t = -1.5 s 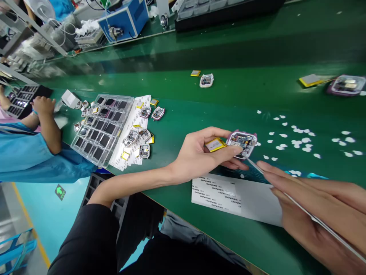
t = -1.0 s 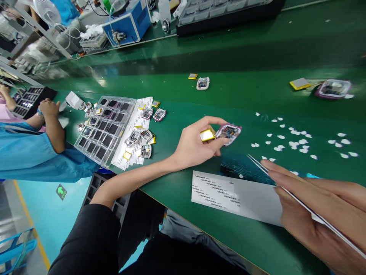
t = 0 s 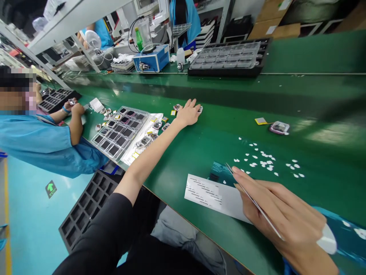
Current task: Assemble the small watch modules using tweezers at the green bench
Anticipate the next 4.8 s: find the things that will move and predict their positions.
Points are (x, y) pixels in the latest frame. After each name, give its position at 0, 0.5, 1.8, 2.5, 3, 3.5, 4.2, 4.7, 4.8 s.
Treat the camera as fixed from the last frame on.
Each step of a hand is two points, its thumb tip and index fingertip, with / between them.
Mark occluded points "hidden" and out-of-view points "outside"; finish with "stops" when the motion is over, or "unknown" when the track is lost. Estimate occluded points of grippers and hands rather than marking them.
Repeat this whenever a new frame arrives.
metal tweezers: (255, 202) hidden (237, 195) (253, 197) (242, 200) (240, 192) (238, 190) (233, 197) (232, 197)
white watch module with battery: (199, 109) (224, 141) (213, 164) (217, 171) (211, 168) (212, 167) (214, 163) stops
left hand: (196, 113)/(199, 107) (226, 137)/(226, 136) (223, 168)/(221, 168) (230, 181)/(230, 181) (225, 178)/(224, 180) (223, 176)/(223, 177) (223, 174)/(223, 170) (225, 179)/(219, 177) (225, 178)/(215, 177)
right hand: (238, 180)/(237, 172) (250, 190)/(243, 171) (233, 180)/(224, 177) (239, 177)/(232, 174) (235, 184)/(229, 164) (250, 182)/(233, 159) (241, 186)/(229, 165) (233, 188)/(228, 169) (231, 188)/(224, 169)

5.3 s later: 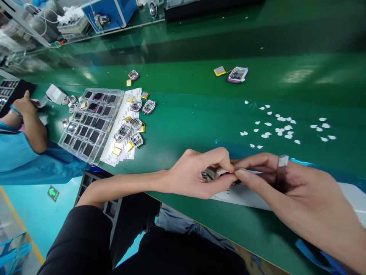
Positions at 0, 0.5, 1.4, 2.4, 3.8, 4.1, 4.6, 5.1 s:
metal tweezers: (282, 170) (275, 166) (264, 162) hidden (294, 160) (294, 162) (294, 173) (283, 167)
white watch module with battery: (224, 176) (238, 171) (210, 181) (229, 172) (238, 178) (238, 179) (232, 177) (219, 145)
left hand: (237, 178)/(225, 179) (250, 174)/(237, 160) (221, 190)/(207, 187) (240, 189)/(239, 170) (247, 194)/(256, 171) (245, 193)/(256, 170) (231, 180)/(246, 173) (220, 143)/(222, 145)

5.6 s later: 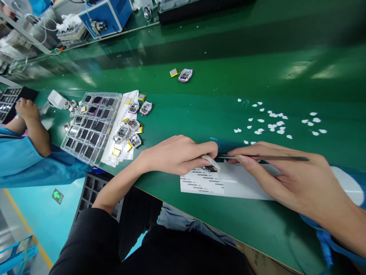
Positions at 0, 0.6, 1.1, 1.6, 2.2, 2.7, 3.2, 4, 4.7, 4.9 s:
metal tweezers: (263, 157) (270, 187) (311, 146) (298, 156) (269, 194) (259, 202) (246, 209) (249, 194) (252, 199) (263, 209)
white watch module with battery: (210, 163) (213, 166) (187, 123) (192, 130) (177, 132) (177, 137) (174, 137) (195, 134) (190, 119) (186, 116)
left hand: (211, 161)/(209, 162) (210, 161)/(209, 162) (204, 121)/(203, 126) (212, 130)/(212, 133) (203, 134)/(189, 131) (212, 143)/(192, 140) (219, 144)/(193, 142) (211, 138)/(213, 125) (193, 123)/(193, 112) (192, 121)/(189, 121)
right hand: (241, 158)/(235, 170) (246, 169)/(216, 160) (281, 145)/(274, 122) (271, 160)/(257, 143) (253, 190)/(225, 166) (245, 183)/(219, 166) (244, 197)/(212, 168) (235, 179)/(222, 162) (235, 170)/(225, 159) (233, 167)/(228, 165)

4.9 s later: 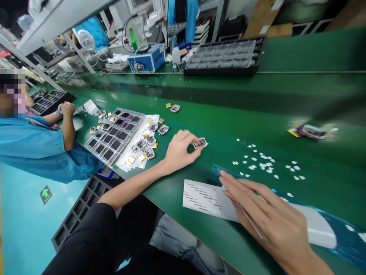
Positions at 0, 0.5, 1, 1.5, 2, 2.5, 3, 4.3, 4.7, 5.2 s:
metal tweezers: (247, 216) (248, 223) (248, 226) (251, 220) (256, 201) (248, 207) (247, 203) (248, 195) (243, 202) (235, 200)
white watch module with battery: (200, 143) (192, 116) stops
purple watch module with battery: (175, 108) (175, 108) (169, 109) (183, 105) (227, 177) (219, 170) stops
left hand: (201, 147)/(198, 147) (195, 136)/(191, 131) (173, 110)/(168, 106) (187, 101)/(190, 105) (231, 180)/(234, 182) (231, 177)/(234, 182) (228, 176)/(233, 180) (226, 176)/(228, 175) (225, 181)/(225, 174) (229, 183)/(229, 176)
right hand: (230, 188)/(225, 178) (230, 191)/(224, 184) (229, 193)/(223, 185) (231, 191)/(227, 183) (241, 183)/(240, 171) (238, 184)/(236, 177) (235, 188)/(237, 168) (247, 187)/(238, 165) (241, 197)/(235, 173) (239, 191)/(235, 169)

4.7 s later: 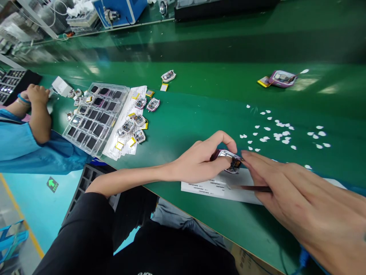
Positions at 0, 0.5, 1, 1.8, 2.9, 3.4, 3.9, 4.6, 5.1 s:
metal tweezers: (257, 189) (246, 188) (283, 182) (322, 163) (263, 171) (309, 158) (301, 161) (294, 159) (295, 160)
purple watch module with battery: (229, 161) (229, 159) (226, 161) (228, 164) (221, 167) (232, 168) (242, 167) (241, 170) (239, 171)
small white adhesive sticker: hidden hidden hidden hidden (222, 184) (251, 171) (241, 163) (237, 165) hidden
left hand: (231, 161)/(231, 153) (236, 163)/(235, 154) (235, 162)/(231, 159) (236, 163)/(237, 162) (221, 166)/(227, 164) (240, 166)/(233, 162) (238, 178)/(256, 162) (237, 180)/(256, 160) (237, 173)/(253, 161)
right hand: (252, 180)/(249, 154) (249, 172)/(253, 148) (249, 163)/(236, 161) (307, 139)/(274, 161) (246, 173)/(246, 193) (314, 139)/(290, 160) (307, 145)/(278, 162) (286, 144)/(261, 165) (283, 148)/(257, 167)

